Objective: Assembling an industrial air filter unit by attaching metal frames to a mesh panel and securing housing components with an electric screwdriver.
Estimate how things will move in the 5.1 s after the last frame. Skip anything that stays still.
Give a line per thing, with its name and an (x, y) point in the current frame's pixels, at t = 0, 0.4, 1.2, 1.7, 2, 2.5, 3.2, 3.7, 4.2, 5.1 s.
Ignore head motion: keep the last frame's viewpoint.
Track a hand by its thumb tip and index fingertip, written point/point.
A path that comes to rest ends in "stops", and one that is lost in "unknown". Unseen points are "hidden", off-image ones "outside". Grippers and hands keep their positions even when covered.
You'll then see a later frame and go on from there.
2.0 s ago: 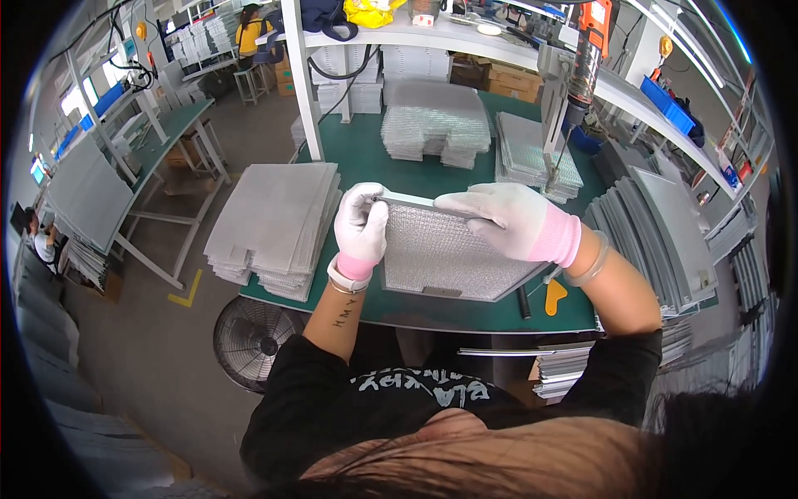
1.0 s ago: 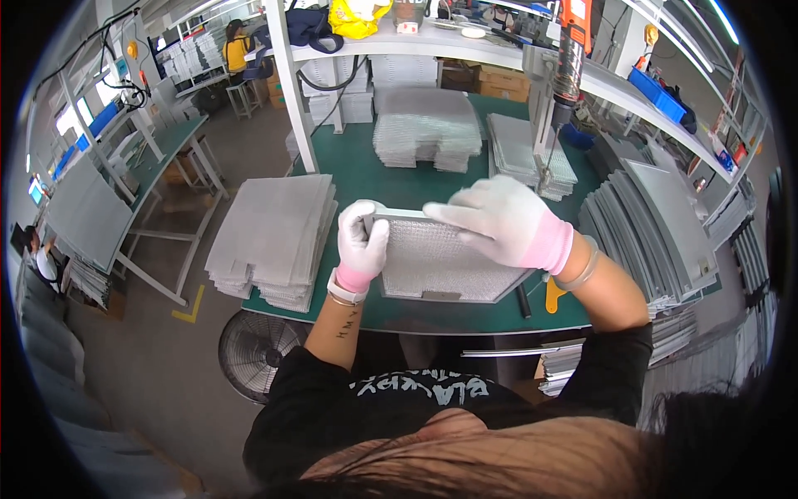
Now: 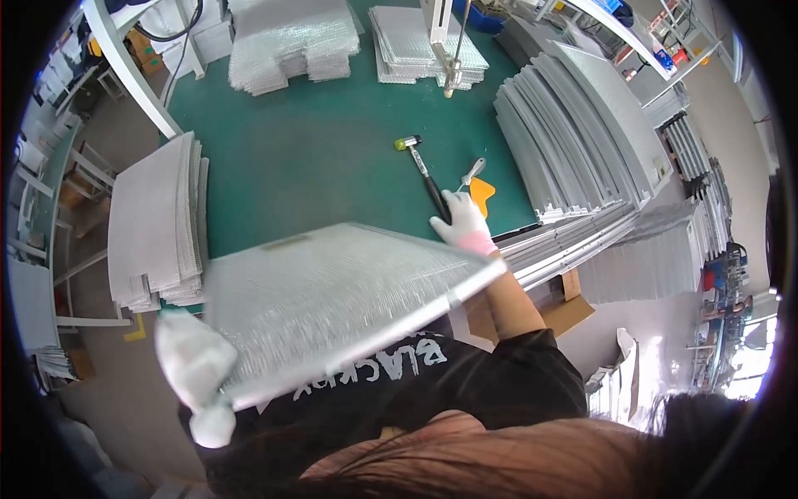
metal-framed mesh filter panel: (334, 306) (242, 185) (277, 158) (276, 159) (274, 159) (273, 163) (279, 163) (286, 157) (275, 160) (270, 156)
small mallet with black handle: (425, 177) (453, 169) (568, 117) (456, 151) (443, 150) (452, 189) (437, 206) stops
orange electric screwdriver with gray screw feeder: (451, 19) (451, 19) (451, 19) (451, 19) (451, 19) (451, 19) outside outside outside (387, 10)
left hand: (276, 363)/(258, 340) (368, 184)/(391, 173) (407, 129)/(392, 69) (409, 132)/(390, 72) (408, 136)/(392, 76) (406, 143)/(394, 89) (411, 140)/(384, 146) (424, 137)/(396, 140) (401, 137)/(396, 123) (403, 145)/(401, 129)
right hand: (452, 213)/(462, 188) (458, 196)/(464, 166) (542, 184)/(555, 126) (513, 192)/(507, 139) (512, 192)/(514, 139) (469, 224)/(467, 182) outside unknown

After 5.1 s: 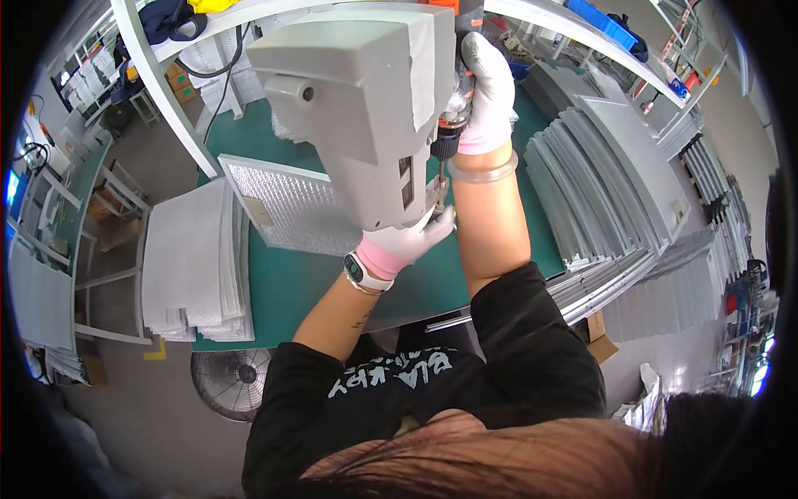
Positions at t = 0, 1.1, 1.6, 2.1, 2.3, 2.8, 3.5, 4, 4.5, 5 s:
metal-framed mesh filter panel: (317, 215) (353, 298) (419, 332) (430, 344) (431, 343) (436, 344) (434, 344) (435, 344) (462, 343) (415, 335)
orange electric screwdriver with gray screw feeder: (446, 94) (492, 86) (466, 177) (446, 225) (444, 244) (450, 249) (454, 227) (445, 237) (445, 260) (466, 175)
left hand: (443, 207)/(443, 193) (346, 390)/(347, 385) (399, 313)/(388, 308) (412, 335)/(402, 322) (417, 332)/(409, 320) (420, 336)/(420, 318) (416, 336)/(418, 316) (418, 337)/(419, 315) (416, 337)/(412, 316) (405, 321)/(393, 307)
right hand: (473, 34)/(409, 7) (541, 11)/outside (510, 104)/(463, 43) (484, 181)/(442, 103) (485, 210)/(426, 133) (476, 261)/(414, 186) (478, 230)/(418, 164) (467, 248)/(403, 182) (472, 275)/(398, 222) (531, 116)/(453, 74)

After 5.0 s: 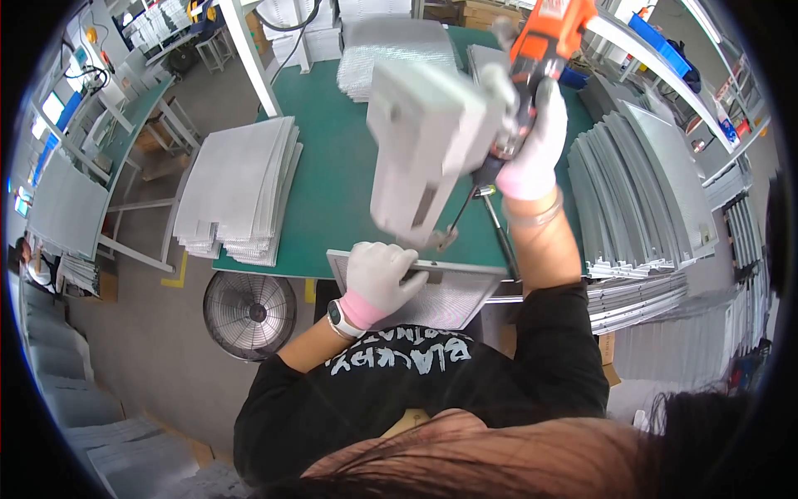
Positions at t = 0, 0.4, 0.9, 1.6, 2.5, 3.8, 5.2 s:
metal-framed mesh filter panel: (430, 294) (430, 273) (474, 296) (671, 173) (676, 182) stops
orange electric screwdriver with gray screw feeder: (501, 125) (584, 34) (564, 10) (564, 10) (369, 40) outside (412, 153)
blue plastic bin of screws: (658, 45) (658, 45) (658, 45) (658, 45) (664, 53) outside (417, 199)
left hand: (424, 274)/(416, 258) (431, 249)/(417, 236) (485, 280)/(478, 266) (447, 144)/(439, 92) (371, 89)/(367, 62) (495, 23)/outside (404, 210)/(411, 157)
right hand: (558, 77)/(500, 41) (592, 6)/outside (537, 299)/(535, 242) (716, 227)/(725, 226) (673, 58)/(671, 57) (678, 13)/(677, 12) (477, 201)/(479, 189)

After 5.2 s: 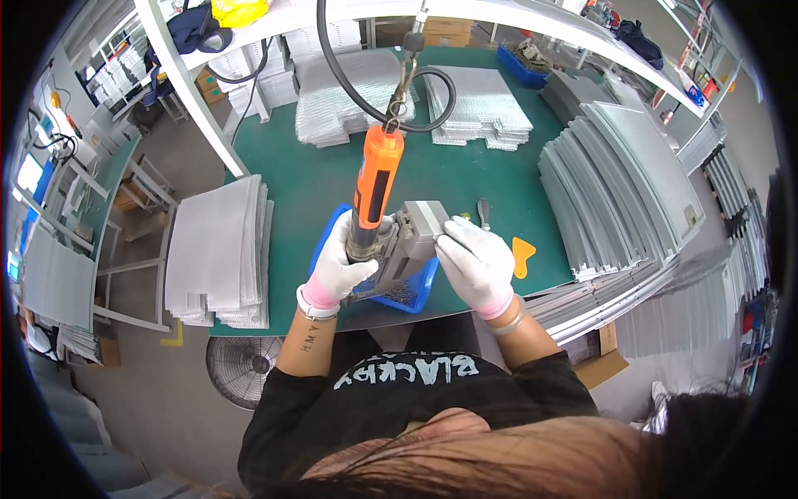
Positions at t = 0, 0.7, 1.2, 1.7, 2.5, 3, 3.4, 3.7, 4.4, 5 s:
orange electric screwdriver with gray screw feeder: (370, 227) (377, 240) (378, 242) (347, 203) (352, 219) (387, 181) (391, 187) (384, 199) (381, 215) (381, 223)
left hand: (376, 267)/(374, 212) (373, 272)/(380, 221) (369, 288)/(382, 226) (365, 257)/(364, 213) (358, 269)/(364, 214) (374, 257)/(376, 138) (400, 242)/(394, 149) (398, 253)/(392, 168) (404, 250)/(381, 169) (411, 256)/(368, 173)
right hand: (445, 246)/(444, 237) (464, 217)/(464, 205) (476, 201)/(471, 199) (419, 333)/(397, 268) (390, 309)/(418, 276) (403, 241)/(412, 225) (390, 221)/(427, 228) (399, 235)/(408, 223) (419, 272)/(410, 284) (418, 277)/(420, 280)

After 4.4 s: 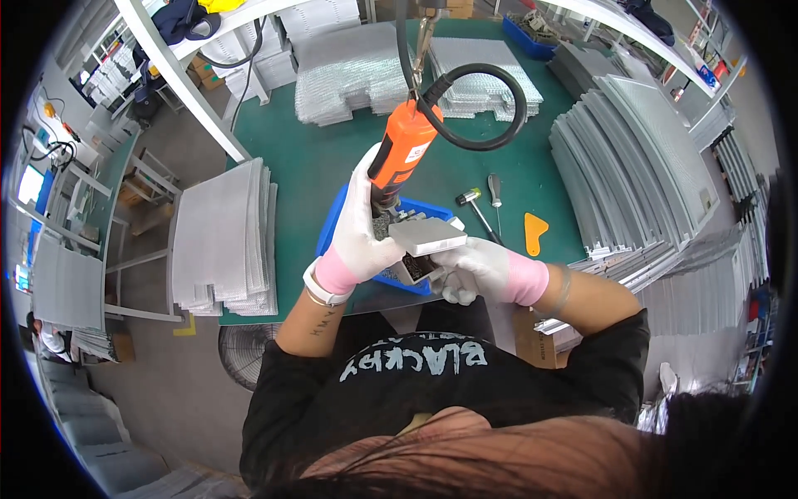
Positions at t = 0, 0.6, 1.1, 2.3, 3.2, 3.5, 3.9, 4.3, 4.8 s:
left hand: (414, 232)/(386, 147) (421, 238)/(373, 152) (416, 245)/(381, 162) (430, 242)/(383, 152) (421, 227)/(384, 148) (419, 230)/(383, 152) (421, 231)/(382, 153) (427, 235)/(384, 160) (419, 232)/(387, 158)
right hand: (430, 255)/(420, 266) (429, 260)/(431, 262) (425, 275)/(420, 276) (440, 274)/(417, 244) (429, 241)/(421, 251) (436, 237)/(424, 255) (429, 255)/(420, 259) (430, 263)/(415, 252) (432, 260)/(427, 262)

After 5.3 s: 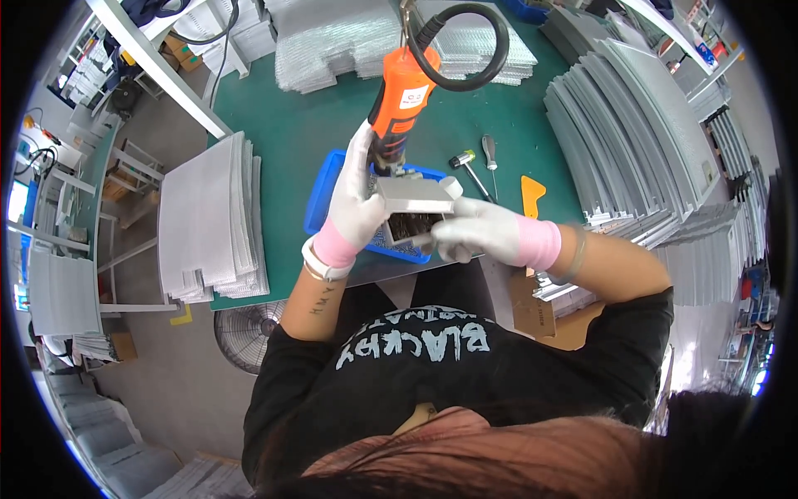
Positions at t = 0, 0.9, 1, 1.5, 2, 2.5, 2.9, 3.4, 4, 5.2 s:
orange electric screwdriver with gray screw feeder: (391, 152) (371, 155) (371, 155) (343, 129) (330, 132) (338, 141) (349, 138) (351, 140) (367, 154) (365, 160)
handful of small screws: hidden hidden hidden hidden hidden hidden (430, 192) (421, 202) (476, 174) (454, 190)
left hand: (409, 191)/(374, 119) (392, 207)/(375, 116) (398, 199)/(379, 121) (365, 164)/(348, 123) (355, 170)/(338, 122) (373, 164)/(341, 117) (386, 156)/(347, 113) (387, 158)/(346, 111) (415, 170)/(351, 132) (403, 178)/(344, 137)
right hand: (431, 237)/(412, 226) (403, 240)/(380, 199) (397, 243)/(380, 199) (401, 241)/(375, 212) (346, 223)/(337, 204) (388, 178)/(379, 179) (434, 168)/(425, 177) (423, 176)/(416, 182) (502, 158)/(486, 161) (482, 170)/(470, 172)

